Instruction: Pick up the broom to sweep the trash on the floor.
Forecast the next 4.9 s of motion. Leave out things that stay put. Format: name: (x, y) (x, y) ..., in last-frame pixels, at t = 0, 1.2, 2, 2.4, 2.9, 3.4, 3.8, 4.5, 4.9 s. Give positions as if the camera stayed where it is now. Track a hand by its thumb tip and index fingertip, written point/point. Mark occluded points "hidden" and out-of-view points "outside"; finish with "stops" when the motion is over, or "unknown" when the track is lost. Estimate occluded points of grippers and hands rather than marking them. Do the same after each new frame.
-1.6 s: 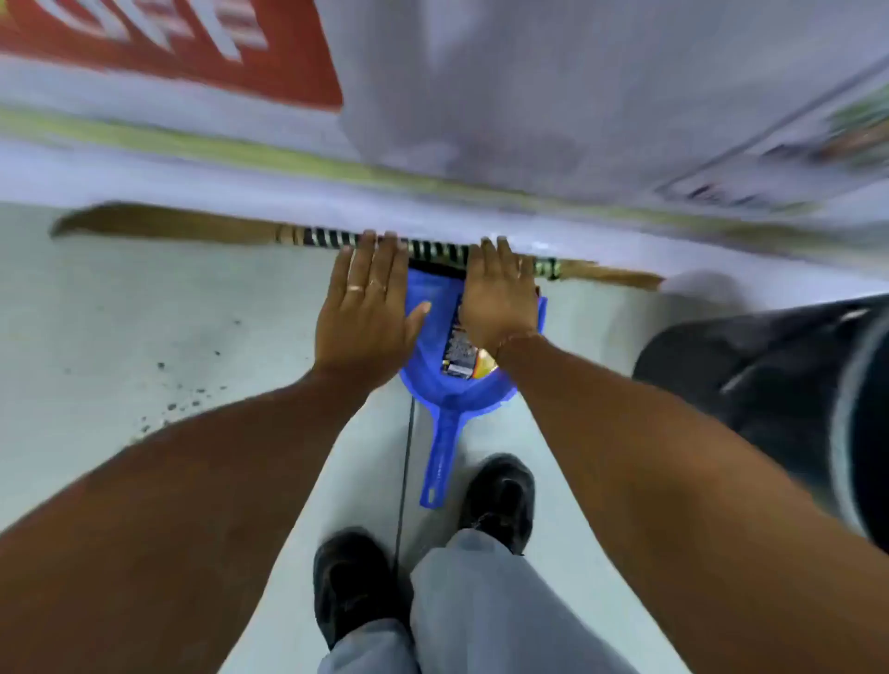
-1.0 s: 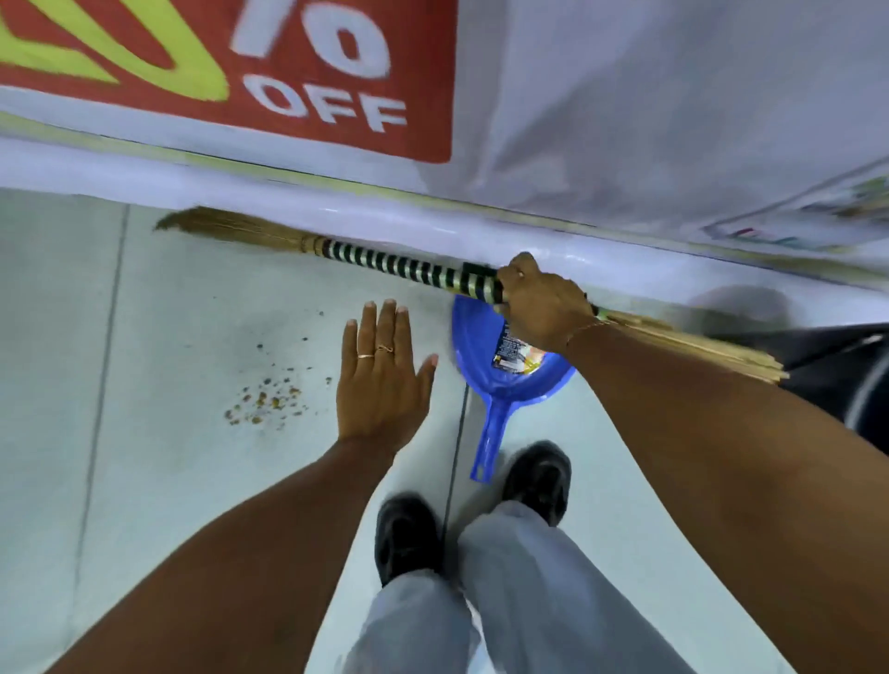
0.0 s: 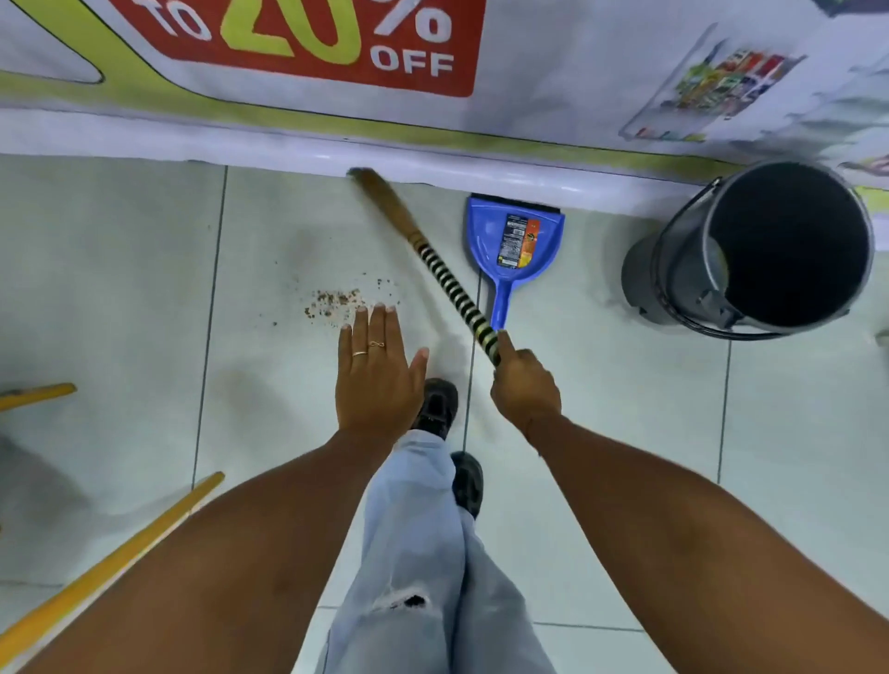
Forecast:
straw broom with striped handle: (447, 282) (403, 459) (355, 435) (337, 398) (284, 381) (336, 212) (329, 261) (383, 247) (324, 353)
small pile of brown crumbs: (333, 302) (333, 302) (333, 302) (333, 302) (333, 302) (333, 302) (333, 302) (333, 302) (290, 324)
left hand: (418, 351)/(381, 322) (273, 497)/(262, 457) (188, 511)/(178, 476) (196, 490)/(188, 453) (153, 437)/(138, 400) (258, 334)/(239, 315) (268, 288)/(244, 276) (291, 329)/(269, 314) (225, 368)/(208, 344)
right hand: (499, 372)/(502, 331) (402, 515)/(413, 509) (362, 522)/(386, 491) (341, 442)/(348, 449) (320, 424)/(337, 427) (379, 247)/(387, 252) (392, 275)/(393, 275) (441, 282)/(444, 280) (402, 394)/(399, 384)

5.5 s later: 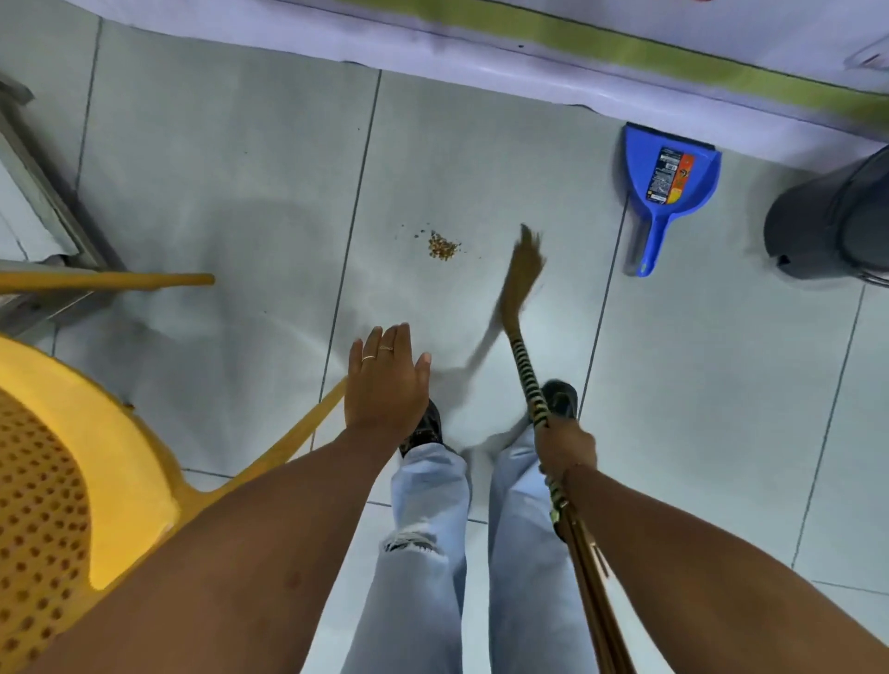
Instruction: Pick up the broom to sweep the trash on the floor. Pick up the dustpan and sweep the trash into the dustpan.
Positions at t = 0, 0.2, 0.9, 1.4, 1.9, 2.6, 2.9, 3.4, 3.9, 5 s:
straw broom with striped handle: (526, 372) (501, 368) (431, 338) (577, 270) (852, 223) (749, 235) (752, 244) (571, 245) (509, 275) (486, 317)
blue plastic dustpan: (668, 178) (668, 178) (668, 178) (668, 178) (668, 178) (671, 181) (658, 204) (472, 262) (380, 303) (358, 280)
small pile of brown crumbs: (442, 246) (442, 246) (404, 238) (412, 236) (412, 236) (412, 236) (412, 236) (412, 236) (412, 236) (401, 239)
left hand: (419, 359)/(398, 336) (407, 363)/(385, 337) (368, 338)/(344, 309) (503, 309)/(476, 277) (751, 246)/(718, 226) (661, 239)/(643, 224) (648, 282)/(623, 265) (476, 353)/(448, 334) (351, 362)/(335, 346) (324, 328)/(305, 301)
right hand: (541, 427)/(540, 437) (507, 419)/(508, 422) (444, 387)/(446, 392) (570, 362)/(573, 342) (843, 279)/(840, 280) (726, 312)/(738, 298) (756, 311)/(756, 322) (592, 302)/(601, 311) (516, 315)/(527, 322) (513, 357)/(514, 352)

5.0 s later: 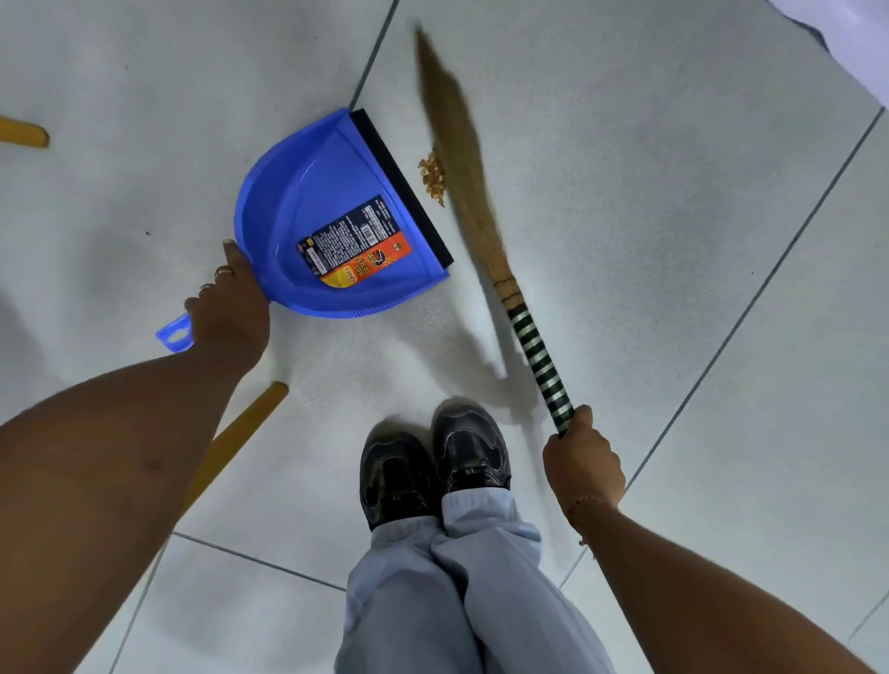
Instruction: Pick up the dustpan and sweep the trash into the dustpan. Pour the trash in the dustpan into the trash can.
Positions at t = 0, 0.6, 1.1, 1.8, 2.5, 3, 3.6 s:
straw broom with striped handle: (538, 357) (518, 382) (682, 364) outside outside outside outside
blue plastic dustpan: (333, 229) (328, 235) (420, 196) outside outside outside outside
small pile of brown crumbs: (433, 177) (348, 225) (386, 179) outside hidden hidden hidden
left hand: (249, 302)/(221, 241) (246, 301)/(221, 241) (274, 354)/(253, 306) outside outside outside outside
right hand: (567, 444)/(570, 435) (560, 461)/(564, 451) (698, 515)/(706, 498) outside outside outside outside

